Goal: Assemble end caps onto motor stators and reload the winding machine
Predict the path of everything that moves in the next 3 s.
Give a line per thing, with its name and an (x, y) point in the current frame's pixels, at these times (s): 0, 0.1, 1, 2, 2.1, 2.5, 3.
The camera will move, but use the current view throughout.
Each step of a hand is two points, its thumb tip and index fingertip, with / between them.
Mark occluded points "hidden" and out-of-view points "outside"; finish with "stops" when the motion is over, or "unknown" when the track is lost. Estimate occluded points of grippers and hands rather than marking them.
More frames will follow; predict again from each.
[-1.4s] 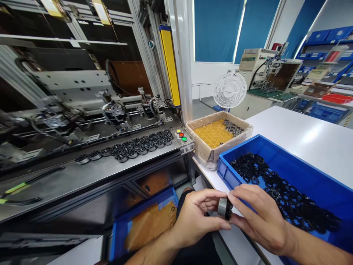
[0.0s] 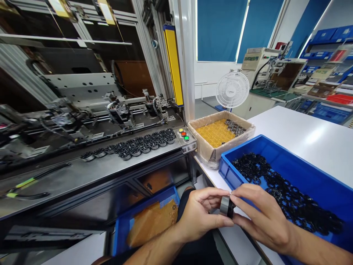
silver motor stator: (224, 205) (225, 205) (226, 203) (204, 193) (208, 192) (224, 205) (221, 205)
black plastic end cap: (231, 208) (231, 208) (232, 208) (199, 194) (203, 192) (218, 204) (216, 204)
left hand: (234, 231)/(230, 195) (235, 232)/(229, 195) (233, 218)/(232, 190) (214, 208)/(212, 180) (216, 209)/(215, 183) (233, 232)/(232, 193) (234, 232)/(228, 194)

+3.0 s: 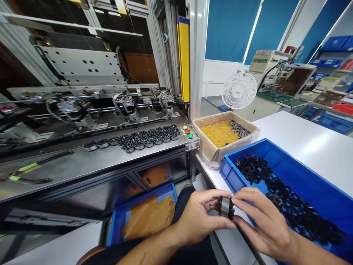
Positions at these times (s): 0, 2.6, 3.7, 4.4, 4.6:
silver motor stator: hidden hidden (192, 189) (224, 209) (221, 207)
black plastic end cap: hidden hidden (240, 183) (230, 211) (227, 209)
left hand: (238, 236)/(232, 197) (237, 131)/(236, 128) (200, 210)/(200, 181) (233, 237)/(230, 200) (229, 232)/(227, 197)

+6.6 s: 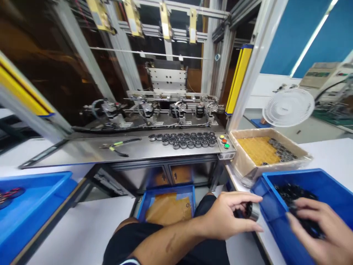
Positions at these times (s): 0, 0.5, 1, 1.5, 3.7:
silver motor stator: (255, 211) (269, 230) (268, 232) (268, 234) (155, 142)
black plastic end cap: (249, 210) (261, 225) (261, 228) (261, 229) hidden
black plastic end cap: (295, 212) (276, 236) (277, 238) (276, 239) hidden
left hand: (268, 240)/(262, 203) outside/(278, 222) outside/(276, 224) outside/(277, 225) (158, 144)/(159, 142)
right hand: (286, 221)/(289, 223) (284, 251)/(287, 252) (285, 246)/(280, 231) (285, 248)/(280, 231) (298, 225)/(292, 214)

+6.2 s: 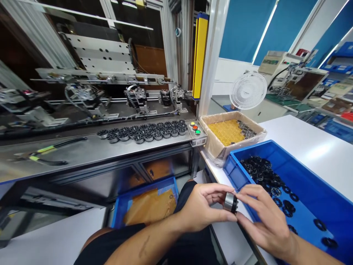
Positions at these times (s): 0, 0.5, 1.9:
silver motor stator: (228, 201) (228, 201) (222, 189)
black plastic end cap: (234, 204) (234, 204) (216, 189)
left hand: (237, 227)/(235, 192) (236, 225)/(235, 191) (233, 213)/(231, 179)
right hand: (241, 209)/(237, 198) (239, 209)/(236, 198) (239, 200)/(238, 199)

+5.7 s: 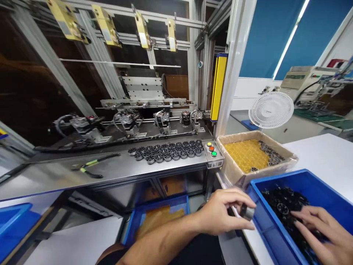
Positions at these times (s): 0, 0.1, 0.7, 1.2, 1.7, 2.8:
silver motor stator: (248, 213) (242, 221) outside (244, 261) (243, 248) (233, 249)
black plastic end cap: hidden (290, 222) outside outside (248, 257) (226, 246)
left hand: (258, 234)/(258, 206) (252, 250)/(252, 214) outside/(259, 258) outside/(252, 251) (245, 260)/(253, 236) outside/(245, 229)

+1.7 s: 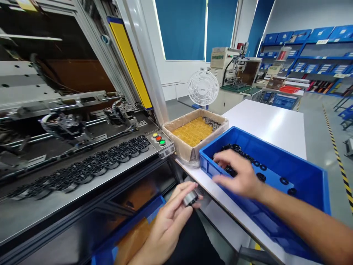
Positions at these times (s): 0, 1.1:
silver motor stator: (189, 198) (179, 204)
black plastic end cap: (194, 201) (174, 206)
left hand: (191, 205)/(196, 185) (187, 243)/(188, 185)
right hand: (213, 174)/(216, 158) (203, 207)/(200, 207)

